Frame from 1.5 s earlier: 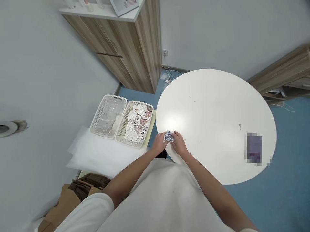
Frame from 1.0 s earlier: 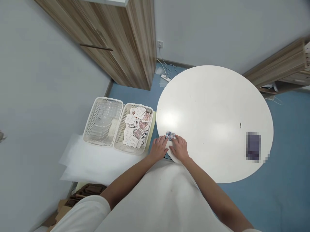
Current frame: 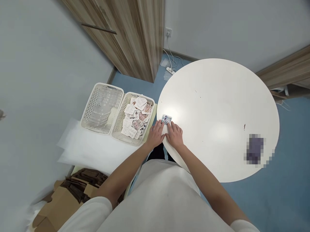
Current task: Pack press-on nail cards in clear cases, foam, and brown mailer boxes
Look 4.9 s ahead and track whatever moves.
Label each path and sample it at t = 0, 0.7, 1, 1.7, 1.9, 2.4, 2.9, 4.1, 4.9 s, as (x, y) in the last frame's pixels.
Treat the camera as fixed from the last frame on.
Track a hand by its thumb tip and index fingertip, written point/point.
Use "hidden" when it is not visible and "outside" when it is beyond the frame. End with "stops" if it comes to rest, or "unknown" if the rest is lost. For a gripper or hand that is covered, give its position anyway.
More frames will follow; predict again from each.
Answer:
clear hinged plastic case: hidden hidden hidden hidden hidden (107, 126) (96, 128) (204, 171) (227, 170)
left hand: (164, 134)/(164, 123) (149, 161)/(145, 151) (128, 170)/(124, 160) (104, 150)/(99, 140) (96, 138)/(96, 129) (103, 132)/(102, 124) (91, 131)/(86, 124) (200, 171)/(197, 160) (222, 180)/(224, 159)
right hand: (167, 133)/(168, 123) (160, 154)/(156, 144) (139, 160)/(133, 155) (108, 136)/(107, 131) (105, 131)/(107, 127) (112, 132)/(112, 125) (102, 132)/(99, 127) (214, 188)/(210, 166) (233, 189)/(239, 164)

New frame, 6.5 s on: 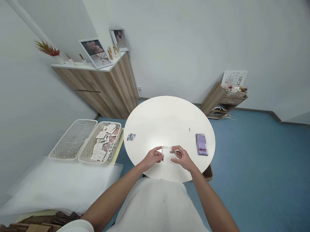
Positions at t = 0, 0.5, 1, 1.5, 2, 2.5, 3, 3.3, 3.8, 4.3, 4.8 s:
clear hinged plastic case: (169, 153) (169, 154) (169, 153) (169, 157) (170, 156) (171, 145) stops
left hand: (164, 157)/(163, 149) (164, 164)/(164, 158) (164, 162)/(164, 157) (165, 164)/(164, 158) (166, 165)/(164, 159) (169, 155)/(166, 149) (169, 155)/(166, 148) (169, 156)/(165, 148) (153, 157)/(152, 152) (128, 143)/(128, 135) (129, 143)/(131, 134)
right hand: (172, 160)/(173, 151) (178, 147)/(174, 151) (178, 152)/(174, 150) (172, 164)/(174, 159) (173, 166)/(175, 161) (173, 156)/(174, 150) (173, 156)/(174, 149) (173, 157)/(175, 149) (176, 155)/(179, 150) (136, 145)/(139, 140) (134, 143)/(137, 136)

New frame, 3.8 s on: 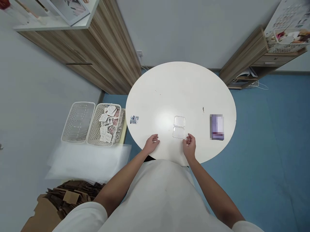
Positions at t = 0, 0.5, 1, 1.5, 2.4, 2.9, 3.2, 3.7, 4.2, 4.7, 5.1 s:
blue press-on nail card: (134, 120) (134, 120) (136, 121) (135, 123) (178, 135) (179, 133) (179, 133) (178, 133) (170, 141) (152, 156) (148, 160)
clear hinged plastic case: (179, 127) (179, 127) (179, 127) (179, 127) (179, 127) (179, 127) (179, 127) (178, 128) (171, 135) (154, 148) (148, 157)
left hand: (160, 141)/(158, 136) (132, 127)/(130, 118) (133, 125)/(134, 116) (133, 127)/(133, 118) (174, 141)/(175, 130) (175, 138)/(177, 129) (175, 139)/(177, 130) (176, 136)/(172, 131) (165, 138)/(164, 138) (146, 153)/(148, 149) (142, 155)/(144, 152)
right hand: (185, 141)/(188, 135) (141, 129)/(143, 123) (139, 126)/(141, 117) (139, 128)/(140, 119) (180, 141)/(182, 131) (181, 139)/(182, 129) (181, 139)/(182, 128) (181, 138)/(183, 129) (175, 143)/(176, 135) (160, 147)/(160, 141) (155, 157)/(155, 149)

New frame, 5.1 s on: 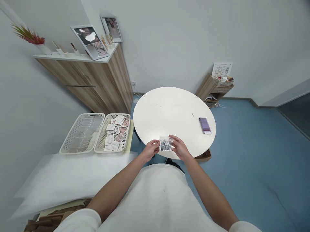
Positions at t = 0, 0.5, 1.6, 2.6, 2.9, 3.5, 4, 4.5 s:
blue press-on nail card: (166, 146) (170, 143) (176, 139) (141, 124) stops
clear hinged plastic case: (166, 144) (170, 142) (176, 138) (141, 124) stops
left hand: (160, 143)/(159, 143) (165, 142)/(163, 141) (175, 142)/(171, 140) (140, 128)/(137, 125) (140, 127)/(137, 124) (142, 129)/(135, 126) (143, 148)/(138, 145) (125, 166)/(122, 162)
right hand: (172, 140)/(170, 137) (178, 143)/(175, 140) (180, 140)/(179, 136) unknown

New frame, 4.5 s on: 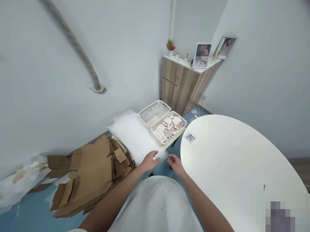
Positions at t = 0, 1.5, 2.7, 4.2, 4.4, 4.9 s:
white foam sheet: (136, 137) (134, 135) (163, 142) (228, 176) (228, 175) (225, 172)
left hand: (160, 158)/(159, 152) (141, 145)/(143, 147) unknown
right hand: (168, 159)/(168, 156) (143, 146)/(142, 140) (190, 153)/(185, 144) (245, 186)/(241, 181) (241, 180)/(246, 176) (225, 194)/(230, 185)

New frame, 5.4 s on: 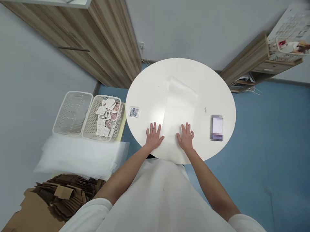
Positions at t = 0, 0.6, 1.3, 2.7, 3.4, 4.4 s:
blue press-on nail card: (134, 111) (134, 111) (166, 132) (176, 138) (176, 138) hidden
clear hinged plastic case: (134, 111) (134, 111) (166, 132) (176, 138) (176, 138) (174, 140)
white foam sheet: (177, 121) (177, 121) (177, 121) (176, 120) (177, 114) (177, 116)
left hand: (163, 136)/(159, 125) (129, 121)/(127, 112) (157, 138)/(161, 130) (162, 147)/(165, 146) (163, 136)/(165, 130) (169, 147)/(173, 141)
right hand: (178, 134)/(181, 125) (137, 125)/(138, 115) (170, 147)/(169, 134) (177, 157)/(179, 150) (185, 141)/(184, 139) (177, 148)/(176, 143)

